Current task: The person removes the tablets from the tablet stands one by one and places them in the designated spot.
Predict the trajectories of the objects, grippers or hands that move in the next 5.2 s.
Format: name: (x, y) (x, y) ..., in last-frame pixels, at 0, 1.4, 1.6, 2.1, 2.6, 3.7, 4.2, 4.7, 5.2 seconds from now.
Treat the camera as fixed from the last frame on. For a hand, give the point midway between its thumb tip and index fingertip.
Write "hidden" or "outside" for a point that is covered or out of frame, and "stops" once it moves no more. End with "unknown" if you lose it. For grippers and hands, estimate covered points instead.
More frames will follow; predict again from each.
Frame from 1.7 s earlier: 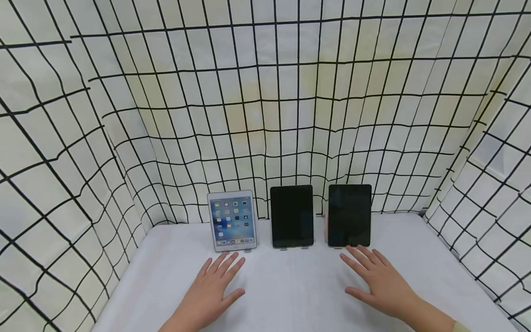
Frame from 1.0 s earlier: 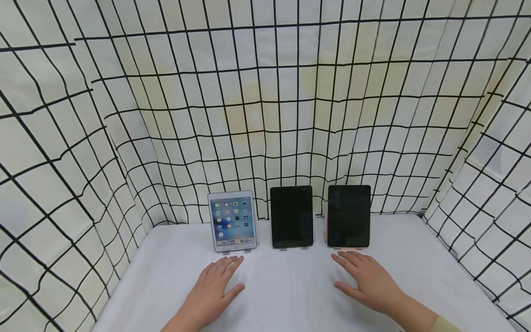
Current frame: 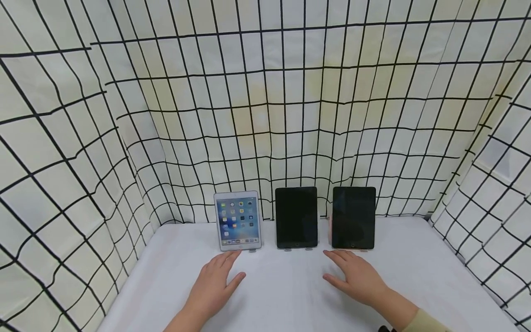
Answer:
left hand: (233, 260) (225, 245) (224, 242) (218, 240) (213, 237) (208, 226) (208, 219) (209, 214) (210, 215)
right hand: (313, 264) (294, 252) (291, 250) (287, 246) (283, 243) (260, 230) (253, 225) (247, 219) (247, 218)

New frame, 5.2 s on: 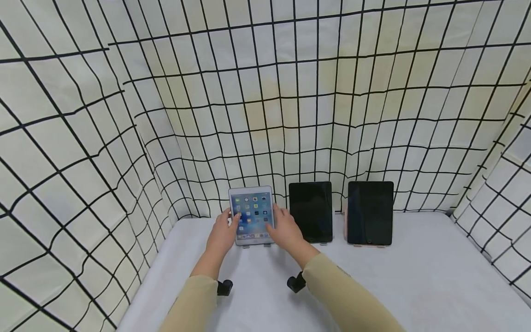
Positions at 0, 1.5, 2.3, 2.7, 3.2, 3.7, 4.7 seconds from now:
white tablet with lit screen: (252, 216) (251, 217) (254, 214) (253, 219) (255, 224) (258, 229) (257, 252)
left hand: (225, 210) (221, 213) (222, 210) (221, 214) (222, 218) (225, 222) (225, 240)
right hand: (260, 213) (263, 211) (266, 207) (266, 211) (267, 214) (272, 219) (270, 240)

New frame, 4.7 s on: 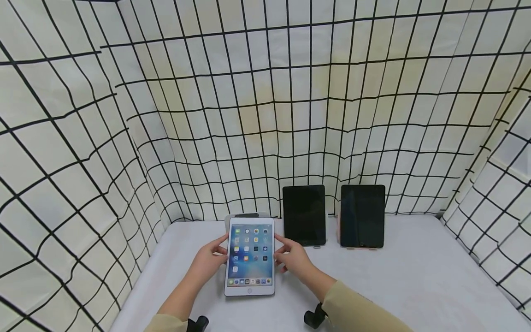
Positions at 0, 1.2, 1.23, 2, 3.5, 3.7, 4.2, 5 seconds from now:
white tablet with lit screen: (251, 255) (243, 286) stops
left hand: (218, 244) (212, 274) (212, 274) (210, 282) (213, 279) (213, 279) (210, 275) (229, 267)
right hand: (264, 243) (258, 273) (258, 273) (255, 279) (257, 279) (256, 278) (262, 277) (275, 271)

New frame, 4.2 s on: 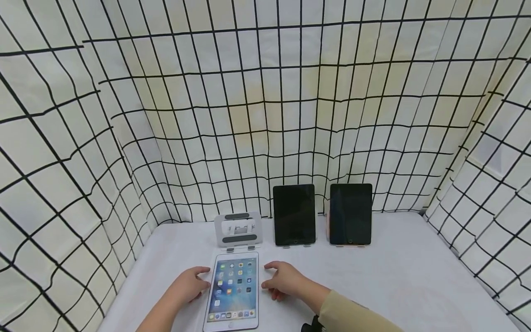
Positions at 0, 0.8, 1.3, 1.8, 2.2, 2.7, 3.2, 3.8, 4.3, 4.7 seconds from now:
left hand: (200, 277) (219, 268) (236, 261) (249, 257) (252, 255) (257, 243) (259, 230) (263, 219) (264, 214) (267, 212)
right hand: (253, 277) (266, 270) (284, 260) (306, 253) (313, 249) (314, 241) (312, 228) (307, 216) (302, 209) (301, 209)

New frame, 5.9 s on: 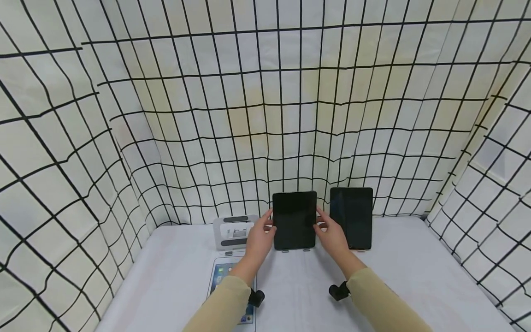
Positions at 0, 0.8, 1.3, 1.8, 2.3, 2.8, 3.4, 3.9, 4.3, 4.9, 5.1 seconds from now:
black tablet: (295, 220) (295, 220) (295, 221) (297, 220) (296, 226) (295, 231) (297, 244) (297, 251) (298, 257) (300, 270) (300, 275)
left hand: (264, 216) (263, 213) (263, 213) (265, 213) (263, 217) (263, 222) (263, 234) (262, 241) (264, 247) (265, 258) (266, 263)
right hand: (305, 215) (306, 213) (306, 212) (309, 213) (309, 217) (308, 223) (309, 231) (308, 239) (309, 245) (310, 256) (310, 261)

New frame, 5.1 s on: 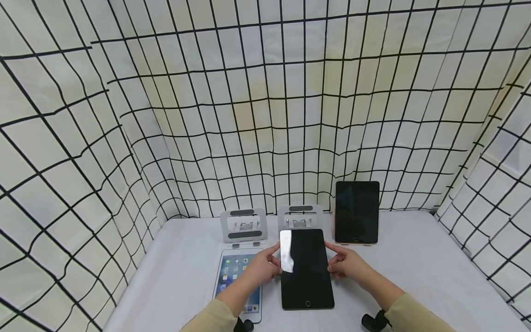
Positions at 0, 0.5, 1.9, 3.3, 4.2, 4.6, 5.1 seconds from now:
black tablet: (305, 267) (307, 275) (308, 281) stops
left hand: (271, 255) (272, 263) (274, 270) (274, 270) (273, 259) (276, 255) (289, 250)
right hand: (315, 254) (316, 262) (317, 267) (316, 269) (323, 266) (325, 263) (333, 255)

